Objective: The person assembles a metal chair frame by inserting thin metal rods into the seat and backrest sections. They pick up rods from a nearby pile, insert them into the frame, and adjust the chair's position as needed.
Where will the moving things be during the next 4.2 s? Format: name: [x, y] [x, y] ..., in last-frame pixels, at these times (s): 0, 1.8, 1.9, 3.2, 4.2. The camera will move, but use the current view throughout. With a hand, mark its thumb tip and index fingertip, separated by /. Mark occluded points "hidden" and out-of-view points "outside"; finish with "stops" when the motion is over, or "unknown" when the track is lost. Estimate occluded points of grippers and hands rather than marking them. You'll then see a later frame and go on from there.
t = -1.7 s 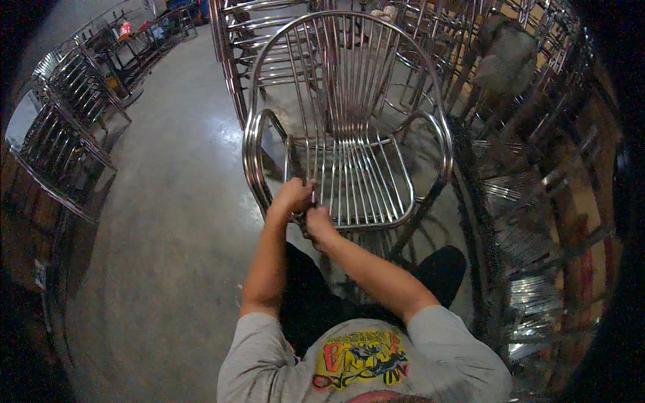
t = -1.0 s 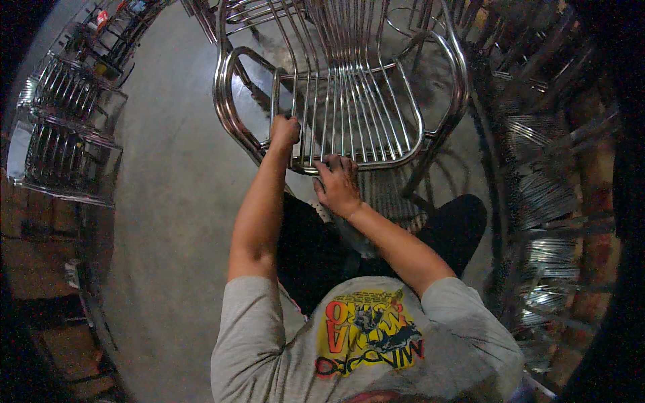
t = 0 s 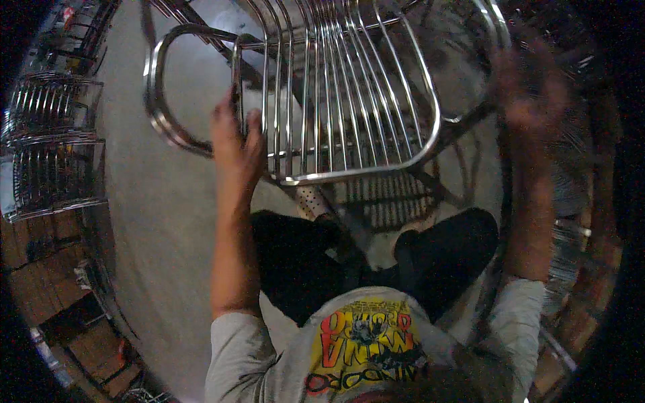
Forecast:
chrome chair with rod seat and backrest: [333, 55] hidden hidden outside hidden

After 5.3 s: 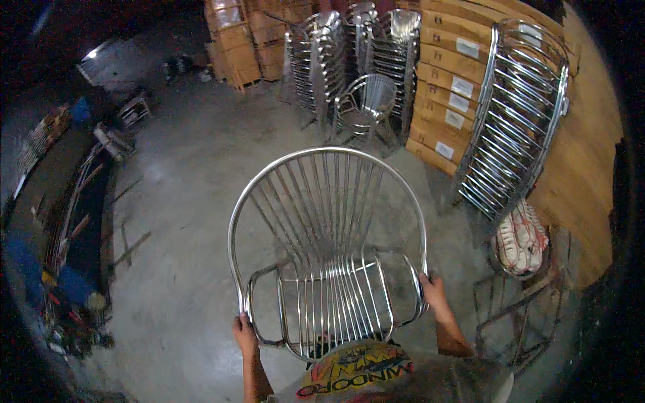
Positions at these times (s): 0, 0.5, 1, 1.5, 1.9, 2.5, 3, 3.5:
chrome chair with rod seat and backrest: [328, 262] [327, 157] [338, 80] [349, 73] [359, 88] [365, 117] [366, 100] [379, 107]
left hand: [244, 314]/[251, 320] [246, 195]/[250, 202] [279, 93]/[282, 98] [304, 69]/[305, 72] [322, 85]/[321, 88] [325, 118]/[324, 120] [368, 111]/[371, 111] [352, 175]/[355, 176]
right hand: [424, 275]/[426, 277] [400, 192]/[401, 197] [393, 109]/[397, 113] [400, 95]/[401, 99] [395, 102]/[395, 106] [382, 135]/[388, 140] [342, 195]/[338, 201] [346, 243]/[343, 247]

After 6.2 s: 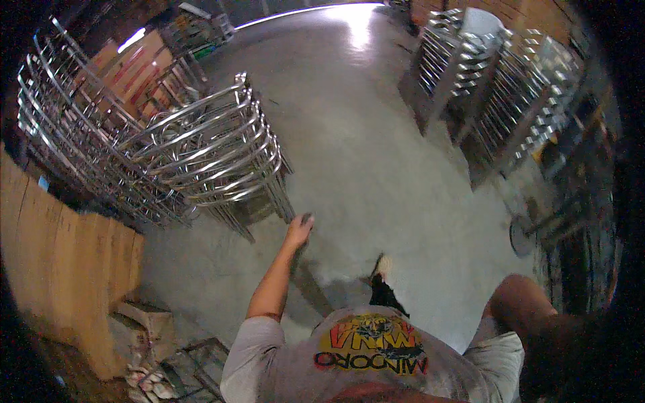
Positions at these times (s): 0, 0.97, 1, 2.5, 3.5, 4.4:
bare chrome tube chair frame: [181, 126] [207, 110] [205, 111] [193, 85] [204, 61] [233, 104]
left hand: [311, 222]/[307, 217] [258, 82]/[244, 86] [257, 82]/[244, 87] [250, 3]/[255, 6] [244, 31]/[243, 36] [259, 85]/[259, 90]

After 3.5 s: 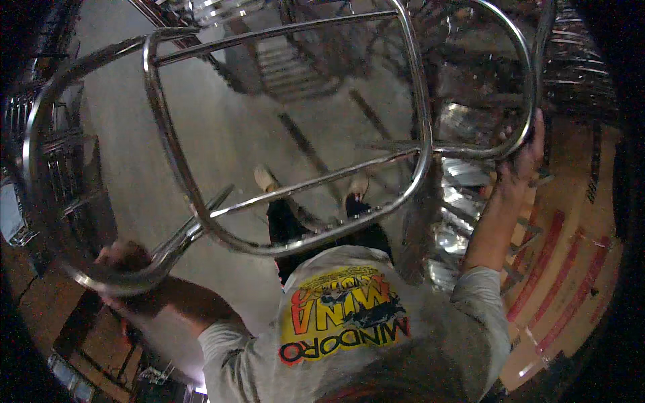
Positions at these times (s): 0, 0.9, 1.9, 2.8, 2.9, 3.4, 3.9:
bare chrome tube chair frame: [287, 111] [301, 149] [321, 149] [333, 165] [333, 165] [336, 150] [333, 143]
short straight metal rod: hidden hidden [269, 223] [224, 221] [242, 226] [308, 119] [313, 60]
left hand: [104, 288]/[100, 255] [209, 168]/[217, 160] [270, 226]/[264, 226] [231, 226]/[229, 220] [250, 231]/[246, 225] [278, 187]/[256, 179] [274, 190]/[253, 183]
right hand: [531, 111]/[517, 101] [414, 137]/[411, 133] [325, 192]/[328, 180] [315, 223]/[314, 207] [300, 232]/[296, 216] [312, 147]/[312, 135] [317, 75]/[315, 77]

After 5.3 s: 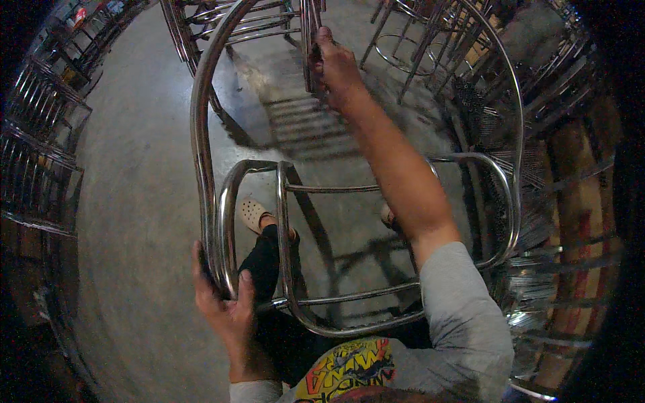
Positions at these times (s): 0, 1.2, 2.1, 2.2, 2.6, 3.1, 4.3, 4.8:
bare chrome tube chair frame: [355, 181] [355, 187] [357, 195] [359, 197] [359, 198] [358, 197] [387, 192] [389, 192]
short straight metal rod: [316, 20] [319, 23] [311, 28] [319, 23] [296, 33] [290, 33] [329, 129] [443, 76]
left hand: [242, 272]/[197, 248] [242, 277]/[194, 253] [243, 281]/[197, 255] [244, 280]/[199, 253] [244, 279]/[199, 252] [242, 280]/[197, 256] [313, 269]/[277, 243] [444, 94]/[430, 94]
right hand: [321, 30]/[316, 56] [319, 27]/[310, 40] [311, 33]/[307, 53] [323, 35]/[327, 51] [303, 49]/[305, 62] [295, 44]/[292, 50] [329, 131]/[314, 130] [505, 115]/[524, 109]

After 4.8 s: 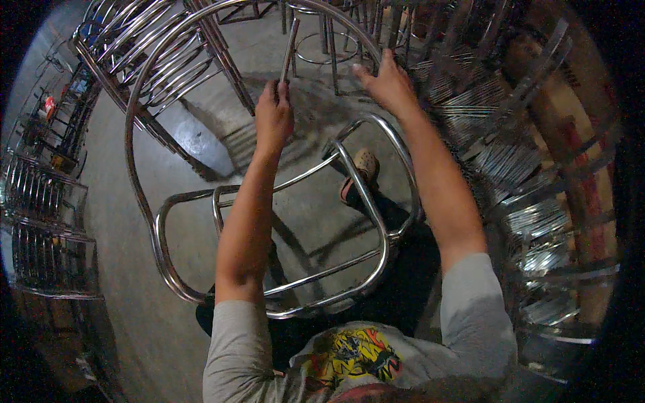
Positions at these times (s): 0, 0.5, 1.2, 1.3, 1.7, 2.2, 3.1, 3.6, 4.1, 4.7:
short straight metal rod: [287, 65] [281, 44] [276, 32] [279, 36] [301, 41] [293, 45] [273, 35] [291, 36] [262, 52] [261, 37]
left hand: [283, 82]/[282, 86] [280, 61]/[276, 57] [282, 43]/[275, 51] [281, 46]/[275, 56] [303, 47]/[307, 63] [297, 53]/[296, 66] [271, 44]/[271, 54] [295, 43]/[305, 60] [268, 60]/[269, 71] [266, 42]/[269, 55]
right hand: [356, 62]/[388, 43] [361, 75]/[391, 50] [381, 87]/[392, 56] [381, 88]/[392, 57] [383, 89]/[394, 60] [380, 85]/[391, 59] stops

